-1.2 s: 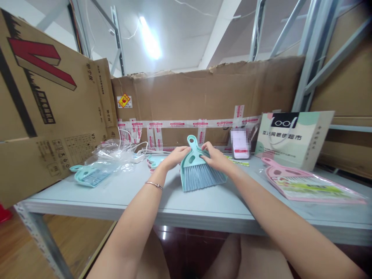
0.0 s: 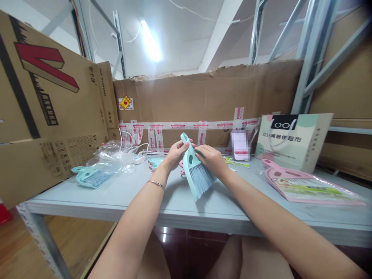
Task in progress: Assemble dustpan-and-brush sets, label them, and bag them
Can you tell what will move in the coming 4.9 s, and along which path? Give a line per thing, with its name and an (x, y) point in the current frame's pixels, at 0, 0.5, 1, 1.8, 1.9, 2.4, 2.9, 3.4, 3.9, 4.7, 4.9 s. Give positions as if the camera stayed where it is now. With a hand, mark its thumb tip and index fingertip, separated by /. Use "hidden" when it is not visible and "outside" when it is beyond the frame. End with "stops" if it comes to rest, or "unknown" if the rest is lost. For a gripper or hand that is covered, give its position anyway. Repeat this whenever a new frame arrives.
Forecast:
teal dustpan: (194, 170) (189, 168) (186, 167) (180, 159) (179, 158) (191, 168) (196, 168) (198, 167) (197, 166) (191, 168) (178, 158)
teal hand brush: (196, 167) (191, 165) (190, 164) (192, 156) (190, 157) (192, 164) (196, 164) (198, 163) (196, 163) (195, 165) (200, 154)
right hand: (197, 153)/(191, 152) (195, 153)/(189, 151) (193, 154)/(191, 152) (192, 150)/(196, 151) (191, 149)/(194, 152) (189, 153)/(196, 162) (196, 147)/(195, 147) (197, 147)/(195, 147) (198, 146)/(199, 144) (191, 153)/(195, 155) (197, 148)/(202, 150)

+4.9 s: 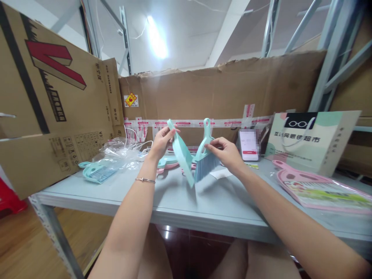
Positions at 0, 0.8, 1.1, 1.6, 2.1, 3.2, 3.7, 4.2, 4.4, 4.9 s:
teal dustpan: (183, 155) (197, 163) (201, 163) (204, 163) stops
teal hand brush: (205, 152) (196, 160) (201, 160) (204, 159) stops
left hand: (179, 128)/(181, 126) (198, 141)/(198, 139) (199, 142)/(202, 139) (208, 156)/(202, 151) (203, 149)/(200, 152) (204, 148)/(204, 145) (204, 141)/(202, 151) stops
right hand: (202, 145)/(207, 148) (197, 148)/(201, 157) (202, 144)/(204, 142) (205, 143)/(205, 149) (205, 143)/(202, 143) (207, 140)/(204, 142) (207, 141)/(204, 144) (207, 142)/(201, 143) (207, 142)/(202, 146) (207, 142)/(203, 147)

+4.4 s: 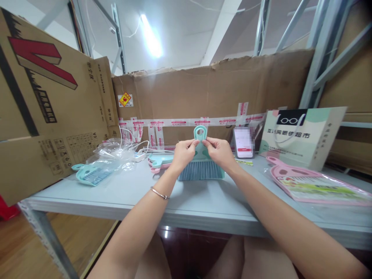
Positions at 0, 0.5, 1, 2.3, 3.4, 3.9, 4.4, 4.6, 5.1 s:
teal dustpan: (201, 160) (201, 160) (200, 160) (184, 165) (183, 164) (188, 164) (190, 164) (190, 165) (188, 156)
teal hand brush: (201, 157) (201, 157) (200, 157) (183, 160) (182, 160) (187, 158) (189, 158) (189, 158) (186, 151)
yellow-green label card: hidden hidden hidden (216, 172) (198, 156) (198, 172) (192, 167) (191, 168) (190, 156)
left hand: (198, 141)/(195, 151) (198, 141)/(196, 152) (197, 141)/(196, 151) (182, 146)/(179, 154) (181, 147)/(179, 154) (187, 149)/(186, 154) (187, 148)/(188, 152) (189, 151)/(190, 150) (189, 154)/(178, 138)
right hand: (202, 142)/(198, 145) (202, 141)/(199, 147) (201, 140)/(200, 149) (224, 177)/(214, 173) (198, 153)/(196, 154) (192, 167)/(193, 162) (195, 163)/(197, 163) (195, 165)/(199, 164) (198, 152)/(208, 144)

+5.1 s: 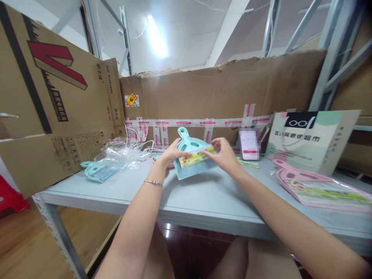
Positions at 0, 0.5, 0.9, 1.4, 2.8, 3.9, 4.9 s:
teal dustpan: (194, 156) (200, 152) (197, 154) (196, 161) (204, 149) (199, 148) (189, 157)
teal hand brush: (192, 151) (197, 149) (194, 150) (192, 159) (200, 145) (196, 145) (184, 154)
yellow-green label card: (195, 157) (204, 151) (201, 152) (200, 156) (212, 146) (208, 148) hidden
clear plastic bag: hidden hidden (116, 150) (166, 137) (198, 139) (194, 140) (190, 153)
left hand: (195, 155)/(183, 138) (170, 134)/(165, 133) (125, 154)/(126, 152) (168, 135)/(168, 138) (195, 162)/(202, 155) (199, 167)/(207, 164) (206, 146)/(206, 148)
right hand: (203, 152)/(213, 145) (204, 148)/(204, 146) (202, 150)/(202, 147) (199, 155)/(197, 150) (211, 146)/(214, 145) (204, 149)/(208, 148) (196, 158)/(200, 154)

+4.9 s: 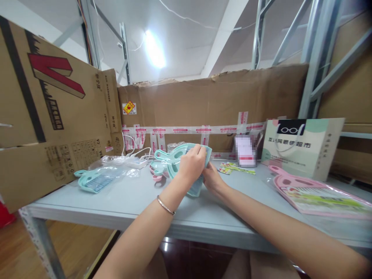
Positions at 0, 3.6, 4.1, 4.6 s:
teal dustpan: (186, 165) (189, 158) stops
teal hand brush: (181, 162) (189, 157) stops
clear plastic bag: (187, 161) (188, 155) (187, 157) (189, 154)
left hand: (202, 154)/(202, 156) (173, 157)/(173, 150) (172, 157)/(172, 162) (178, 160)/(175, 161)
right hand: (193, 166)/(197, 162) (206, 155)/(201, 155) (203, 156)/(199, 158) (208, 153)/(201, 150)

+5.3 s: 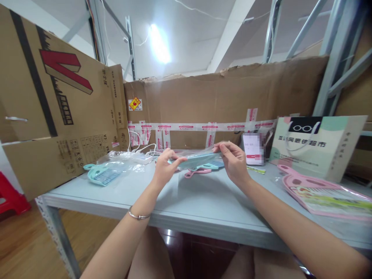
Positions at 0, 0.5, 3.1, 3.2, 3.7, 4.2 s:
teal dustpan: (198, 160) (195, 159) hidden (312, 181) (314, 183) (314, 183)
teal hand brush: (198, 158) (194, 156) hidden (307, 176) stops
yellow-green label card: hidden (196, 158) hidden (316, 182) stops
clear plastic bag: (197, 157) (195, 160) hidden (314, 185) (318, 185) (318, 185)
teal dustpan: (177, 163) (177, 163) (177, 163) (180, 162) (169, 163) (174, 155)
left hand: (186, 158)/(179, 163) (185, 160)/(179, 166) (181, 155)/(182, 154) (182, 156)/(183, 156) (181, 167)/(179, 166) (173, 154)/(177, 153)
right hand: (220, 145)/(215, 148) (206, 152)/(203, 157) unknown

